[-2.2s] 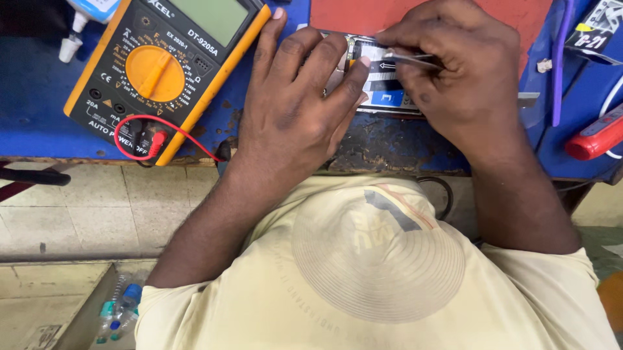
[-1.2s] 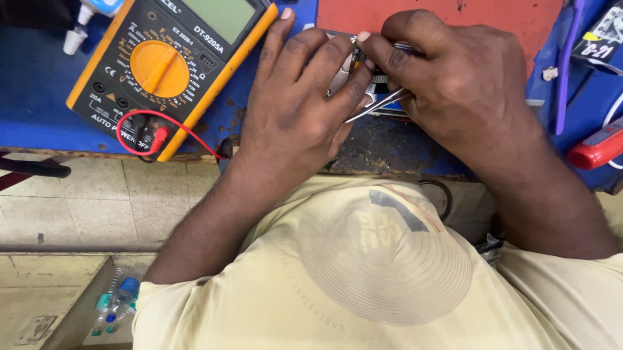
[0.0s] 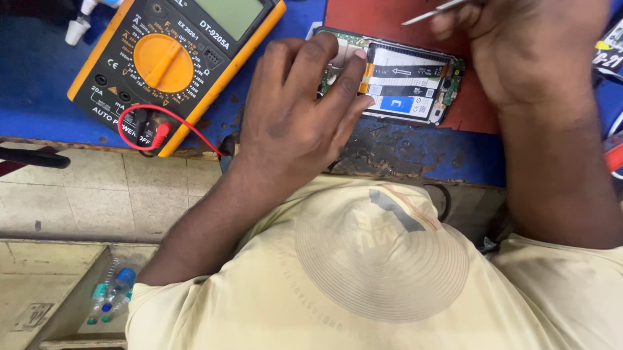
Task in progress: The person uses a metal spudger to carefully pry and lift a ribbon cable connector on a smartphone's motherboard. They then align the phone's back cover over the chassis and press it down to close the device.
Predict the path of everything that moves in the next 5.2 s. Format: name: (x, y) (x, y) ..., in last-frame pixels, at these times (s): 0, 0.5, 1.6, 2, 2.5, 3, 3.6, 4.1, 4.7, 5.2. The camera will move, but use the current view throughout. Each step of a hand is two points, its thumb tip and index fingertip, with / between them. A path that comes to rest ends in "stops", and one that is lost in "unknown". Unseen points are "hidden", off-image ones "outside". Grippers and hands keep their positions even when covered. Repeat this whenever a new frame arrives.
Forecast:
metal tweezers: (450, 6) (447, 9) (485, 30) (481, 30) (482, 33) (481, 34) (482, 34) (488, 11) (462, 9) (496, 31)
left hand: (362, 103)/(356, 58) (368, 112)/(357, 47) (374, 111)/(363, 55) (374, 109)/(367, 55) (376, 111)/(368, 57) (382, 112)/(370, 55) (383, 121)/(367, 59) (381, 121)/(366, 56) (383, 128)/(383, 45) (383, 123)/(379, 45)
right hand: outside/(492, 3) (435, 17)/(440, 8) (419, 48)/(448, 37) (415, 48)/(444, 40) (417, 48)/(443, 45) (418, 50)/(443, 45) (417, 48)/(440, 44) (451, 35)/(472, 30) (458, 39)/(472, 30) (431, 48)/(436, 35)

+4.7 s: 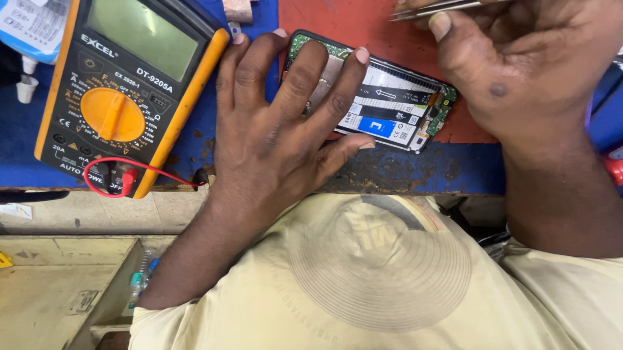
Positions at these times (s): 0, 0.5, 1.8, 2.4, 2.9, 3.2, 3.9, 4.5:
metal tweezers: (453, 7) (495, 36) (497, 31) (492, 21) (471, 22) (491, 27) outside (456, 131)
left hand: (371, 145)/(360, 57) (370, 141)/(355, 57) (366, 132)/(343, 52) (368, 128)/(349, 51) (372, 132)/(347, 49) (372, 133)/(349, 50) (366, 131)/(333, 49) (361, 129)/(332, 48)
right hand: (450, 44)/(467, 32) (415, 59)/(420, 44) (413, 57)/(411, 55) (408, 47)/(413, 34) (419, 61)/(415, 42) (438, 60)/(439, 46) (575, 80)/(558, 83) (462, 106)/(462, 90)

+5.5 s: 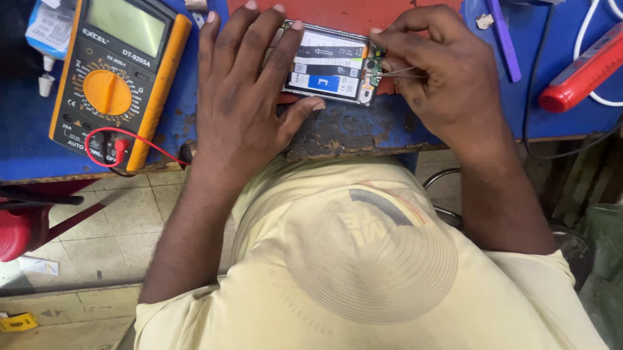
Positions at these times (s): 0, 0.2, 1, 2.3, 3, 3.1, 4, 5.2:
metal tweezers: (407, 71) (437, 65) (399, 111) (387, 100) (376, 102) (378, 100) (391, 101) (395, 100)
left hand: (318, 108)/(293, 30) (318, 108)/(310, 30) (322, 109)/(314, 32) (327, 112)/(315, 41) (310, 101)/(313, 61) (309, 102)/(302, 61) (290, 105)/(285, 64) (293, 106)/(286, 62)
right hand: (396, 61)/(383, 39) (415, 52)/(400, 37) (392, 76)/(378, 69) (397, 74)/(375, 50) (396, 74)/(368, 49) (402, 75)/(369, 48) (409, 77)/(380, 52) (409, 80)/(382, 54)

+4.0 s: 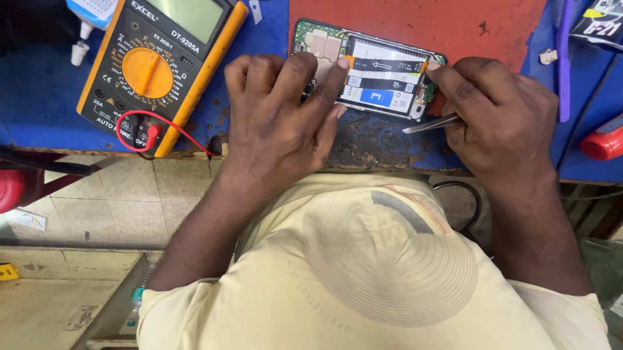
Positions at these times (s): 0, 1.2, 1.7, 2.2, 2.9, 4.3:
metal tweezers: (438, 122) (442, 122) (444, 122) (444, 123) (449, 118) (449, 116)
right hand: (460, 100)/(439, 71) (459, 102)/(440, 73) (458, 98)/(441, 73) (459, 99)/(440, 70) (460, 93)/(444, 72) (456, 87)/(443, 72)

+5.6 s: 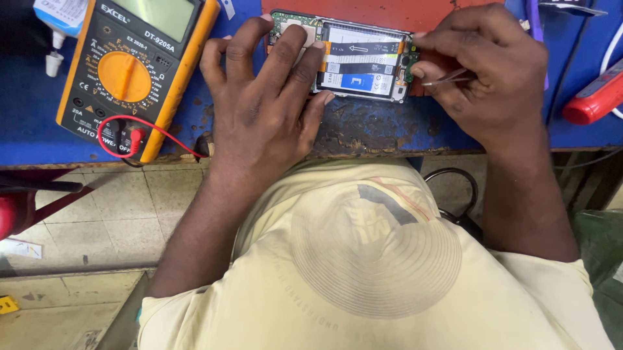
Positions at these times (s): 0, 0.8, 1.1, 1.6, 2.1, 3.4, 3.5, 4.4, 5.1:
opened smartphone: (341, 55) (332, 57) (330, 56) (343, 54) (342, 56) (329, 51) (329, 51) (336, 55) (337, 56)
metal tweezers: (454, 79) (360, 79) (345, 77) (409, 61) (479, 44) (469, 92) (464, 91) (418, 87) (425, 81)
small black plastic phone cover piece: hidden hidden hidden hidden (467, 13) (443, 69) (436, 68) (408, 55) (407, 60)
left hand: (321, 97)/(316, 47) (315, 98)/(306, 50) (314, 98)/(305, 52) (317, 96)/(310, 54) (316, 103)/(309, 55) (369, 101)/(390, 50) (367, 103)/(391, 50) (352, 97)/(361, 52) (358, 94)/(362, 52)
right hand: (421, 70)/(423, 41) (349, 65)/(336, 26) (342, 60)/(330, 25) (455, 31)/(458, 7) (467, 67)/(480, 36) (427, 107)/(450, 60) (422, 106)/(446, 57) (400, 103)/(405, 63) (408, 89)/(410, 50)

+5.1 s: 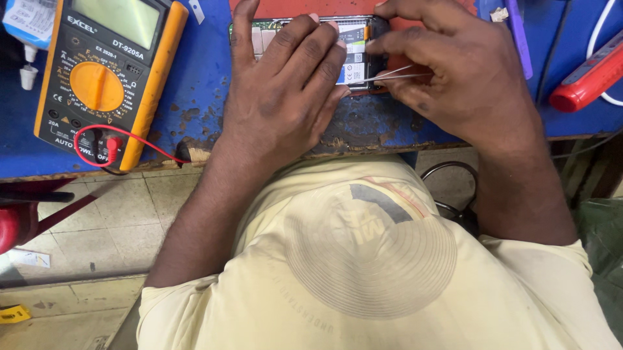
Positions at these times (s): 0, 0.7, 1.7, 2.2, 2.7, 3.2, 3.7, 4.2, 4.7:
opened smartphone: (310, 55) (311, 53) (308, 55) (307, 57) (305, 66) (306, 61) (303, 69) stops
metal tweezers: (399, 74) (388, 89) (383, 87) (447, 44) (394, 70) (434, 41) (478, 9) (473, 15) (471, 19)
left hand: (335, 91)/(333, 49) (334, 90)/(332, 48) (343, 103)/(362, 68) (351, 99)/(362, 69) (357, 108)/(353, 97) (357, 99)/(363, 72) (352, 105)/(360, 75) (356, 103)/(361, 76) (357, 99)/(362, 73)
right hand: (384, 84)/(380, 45) (382, 84)/(375, 53) (376, 83)/(404, 27) (415, 38)/(418, 9) (387, 54)/(378, 16) (440, 4)/outside (410, 20)/(426, 7) (398, 22)/(418, 10) (400, 21)/(421, 14)

